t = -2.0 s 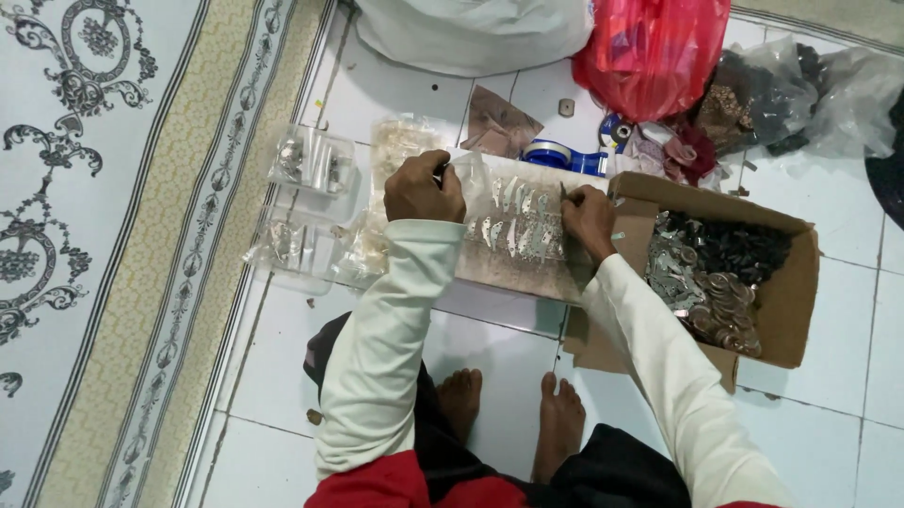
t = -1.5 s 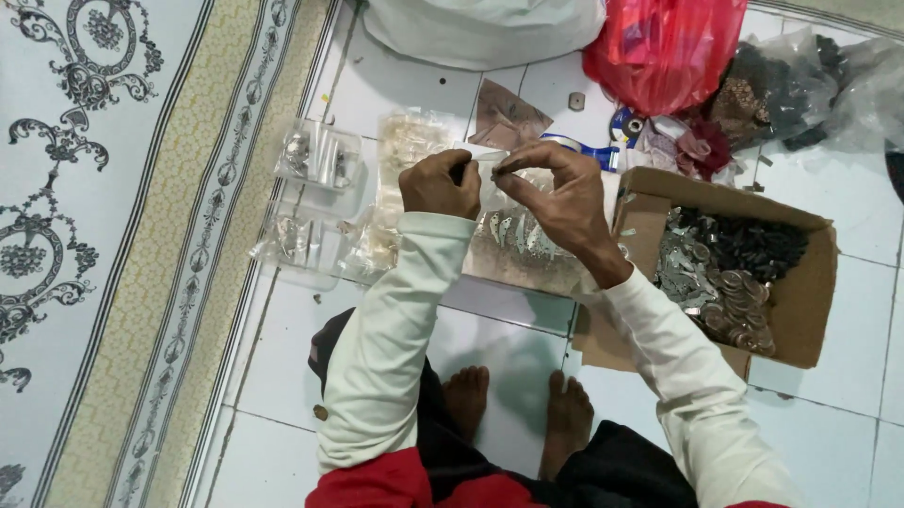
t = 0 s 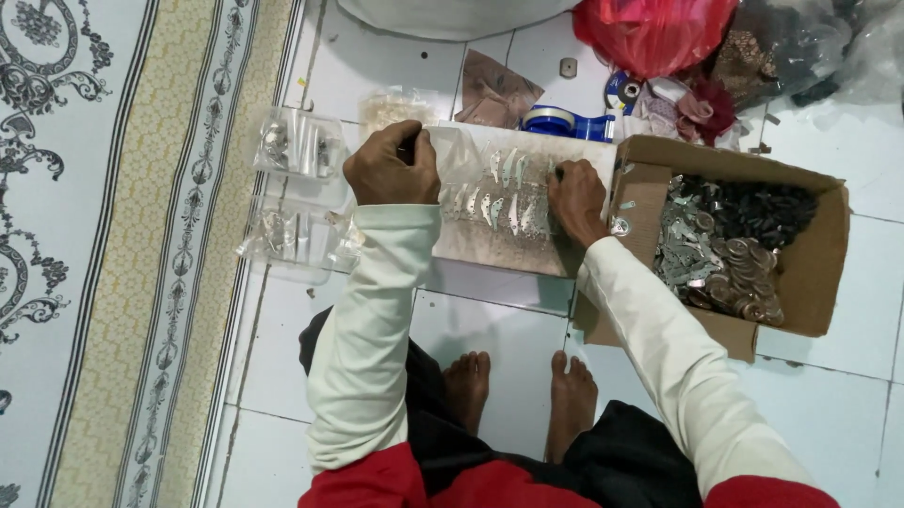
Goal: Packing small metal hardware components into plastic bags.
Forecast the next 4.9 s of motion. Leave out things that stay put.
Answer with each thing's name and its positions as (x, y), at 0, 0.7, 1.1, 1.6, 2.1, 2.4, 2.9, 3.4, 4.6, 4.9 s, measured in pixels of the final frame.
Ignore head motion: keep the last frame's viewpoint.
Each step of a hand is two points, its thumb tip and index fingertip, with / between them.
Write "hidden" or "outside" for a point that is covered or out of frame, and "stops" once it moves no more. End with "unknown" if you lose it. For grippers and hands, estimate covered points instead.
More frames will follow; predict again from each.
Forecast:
curved metal plate: (558, 172) (513, 134) hidden hidden hidden hidden hidden hidden hidden hidden
pair of curved metal plates: (514, 168) (514, 168) (512, 164) (510, 160) (513, 160) (529, 159) (530, 152) (540, 148) (512, 114) hidden
right hand: (553, 175)/(560, 172) (535, 127)/(532, 118) (496, 142)/(483, 129) (507, 166)/(525, 156) (505, 165)/(526, 157) (519, 168)/(534, 156) (530, 168)/(539, 167) (532, 156)/(547, 146) (527, 108)/(540, 99) (462, 159)/(464, 148)

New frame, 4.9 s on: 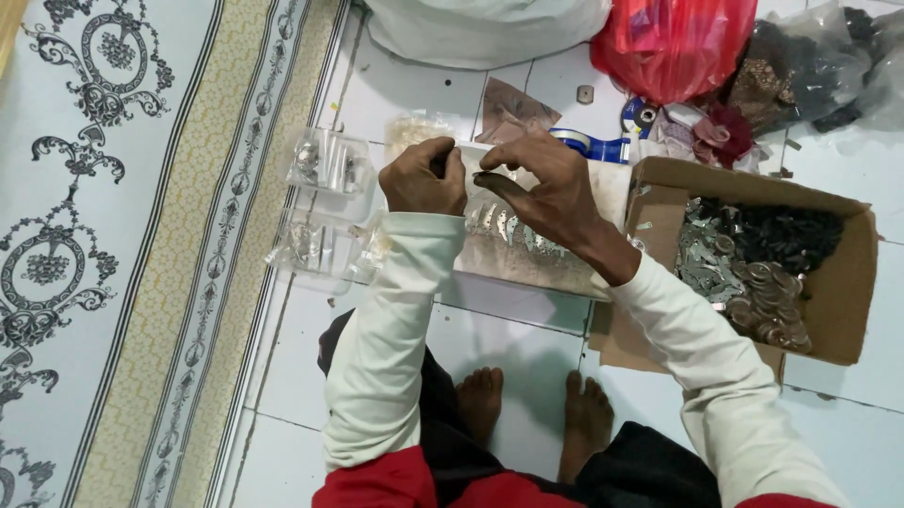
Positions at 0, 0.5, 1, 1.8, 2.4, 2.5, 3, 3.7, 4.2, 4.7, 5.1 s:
curved metal plate: (512, 181) (513, 179) (534, 168) (562, 152) (573, 164) (575, 160) (556, 164) (542, 159) (540, 165) (515, 131) (516, 111)
right hand: (483, 175)/(484, 165) (512, 170)/(523, 161) (515, 180)/(524, 170) (562, 162)/(565, 153) (570, 179)/(580, 159) (566, 173)/(575, 156) (562, 172)/(560, 161) (544, 170)/(546, 160) (541, 177)/(546, 166) (506, 145)/(515, 135) (507, 130)/(512, 124)

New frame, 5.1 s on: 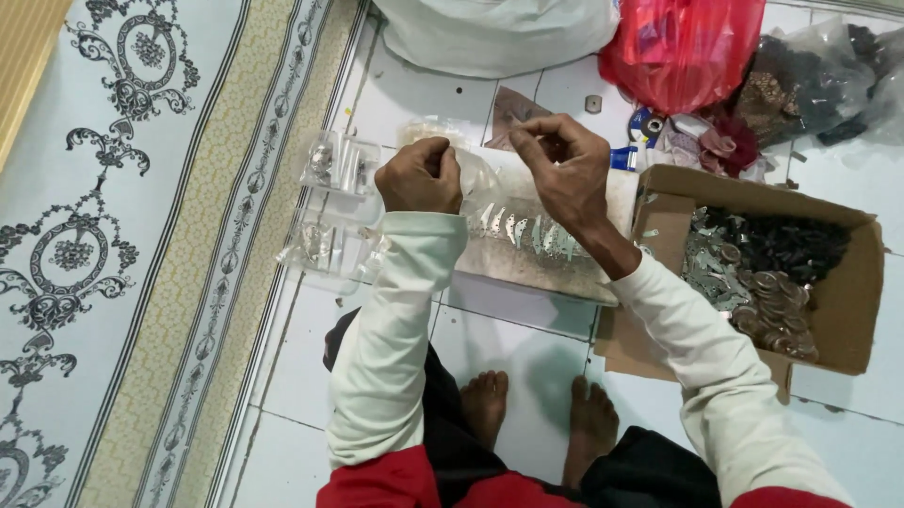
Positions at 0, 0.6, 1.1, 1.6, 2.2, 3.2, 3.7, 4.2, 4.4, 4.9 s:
curved metal plate: (517, 123) (505, 160) (500, 176) (524, 113) hidden hidden hidden hidden hidden hidden
small bunch of metal plates: (580, 236) (580, 236) (580, 236) (580, 236) (580, 236) (580, 236) (586, 238) (592, 228) (597, 202) (487, 175)
right hand: (509, 141)/(513, 135) (491, 185)/(499, 176) (502, 185)/(507, 177) (517, 131)/(523, 122) (477, 176)/(471, 162) (558, 246)/(589, 232) (580, 248)/(598, 233) (599, 246)/(606, 243) (605, 213)/(611, 210) (506, 173)/(507, 154)

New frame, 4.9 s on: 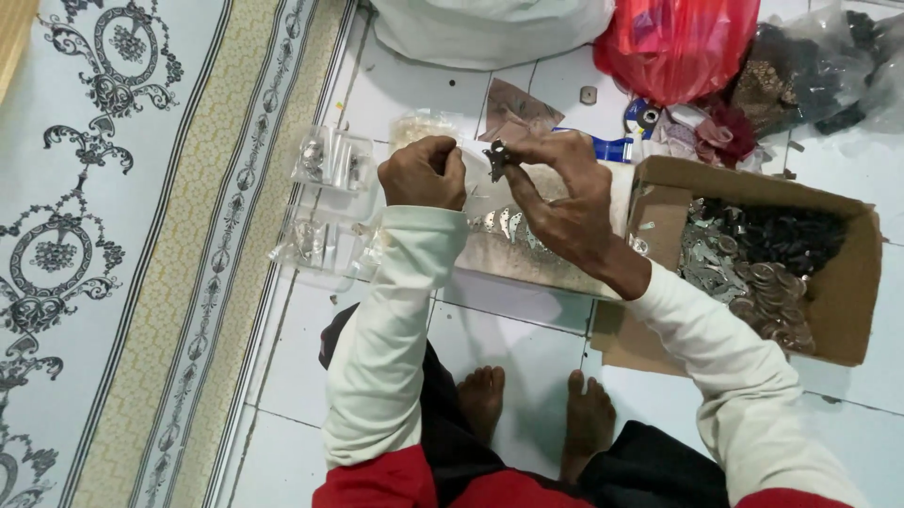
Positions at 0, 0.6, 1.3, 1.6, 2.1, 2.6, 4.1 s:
small bunch of metal plates: (555, 229) (555, 229) (557, 229) (567, 228) (579, 185) (479, 168) hidden
right hand: (507, 165)/(508, 145) (551, 194)/(556, 180) (552, 238)/(561, 220) (563, 238)/(570, 229) (586, 190)/(585, 199) (495, 173)/(487, 166) (521, 235)/(540, 215)

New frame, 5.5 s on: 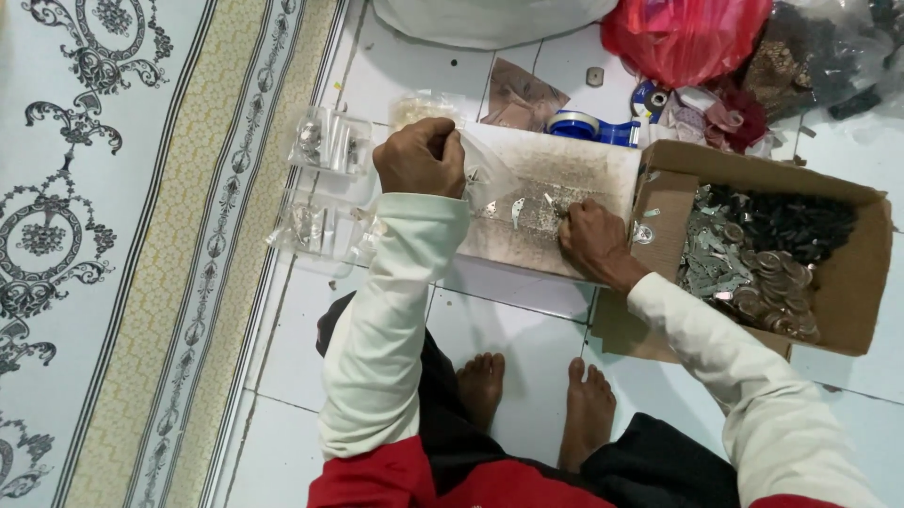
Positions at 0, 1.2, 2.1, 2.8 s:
curved metal plate: (561, 210) (555, 195) (554, 223) (544, 231)
right hand: (564, 226)/(577, 222) (560, 206)/(571, 202) (554, 236)/(550, 226) (554, 244)/(551, 231)

